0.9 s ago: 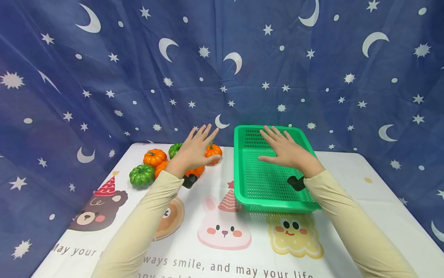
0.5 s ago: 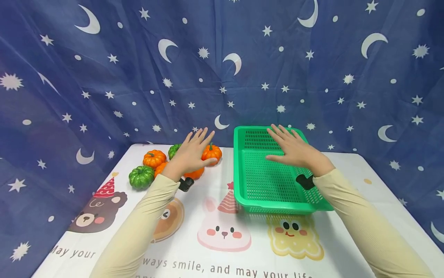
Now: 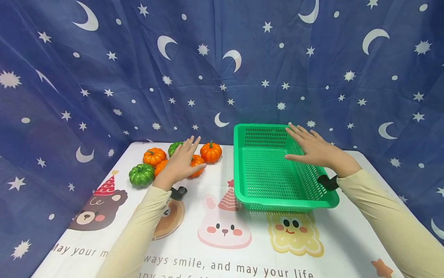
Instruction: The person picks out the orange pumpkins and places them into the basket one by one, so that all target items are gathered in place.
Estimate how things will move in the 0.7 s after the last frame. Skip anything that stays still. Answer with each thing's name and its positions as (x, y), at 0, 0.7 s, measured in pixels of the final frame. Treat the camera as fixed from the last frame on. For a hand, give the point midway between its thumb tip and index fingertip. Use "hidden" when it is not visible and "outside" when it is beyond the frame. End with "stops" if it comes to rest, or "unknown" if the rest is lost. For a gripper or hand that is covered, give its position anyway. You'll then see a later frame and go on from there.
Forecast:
left hand: (203, 150) (194, 156)
right hand: (284, 143) (316, 151)

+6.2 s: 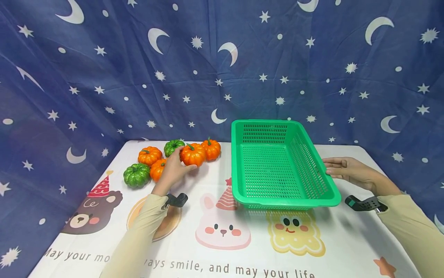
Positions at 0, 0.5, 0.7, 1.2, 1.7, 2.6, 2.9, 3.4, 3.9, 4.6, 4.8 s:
small orange pumpkin: (193, 155) (198, 140) (199, 137) (203, 133) (215, 127) (252, 128) (261, 132) (278, 136) (289, 149) (290, 158) (290, 160)
left hand: (189, 155) (194, 141) (195, 138) (199, 133) (210, 126) (247, 127) (257, 129) (274, 135) (285, 147) (286, 155) (287, 157)

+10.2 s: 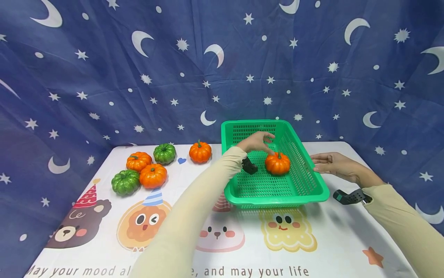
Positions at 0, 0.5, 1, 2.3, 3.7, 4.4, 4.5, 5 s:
left hand: (274, 146) (272, 140) (261, 130) (224, 127) (200, 140) (197, 143) (196, 144) (196, 147)

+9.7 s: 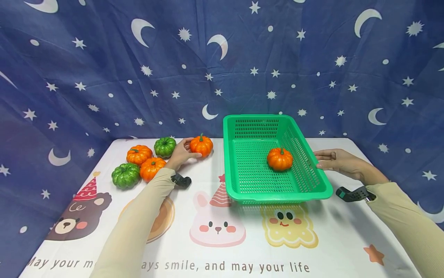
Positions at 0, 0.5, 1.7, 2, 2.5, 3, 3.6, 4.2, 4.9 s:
small orange pumpkin: (201, 146) (200, 142) (197, 134) (197, 133) (199, 133) (206, 132) (226, 136) (252, 144) (276, 156)
left hand: (197, 146) (196, 143) (193, 134) (193, 133) (195, 132) (202, 129) (222, 134) (247, 141) (271, 152)

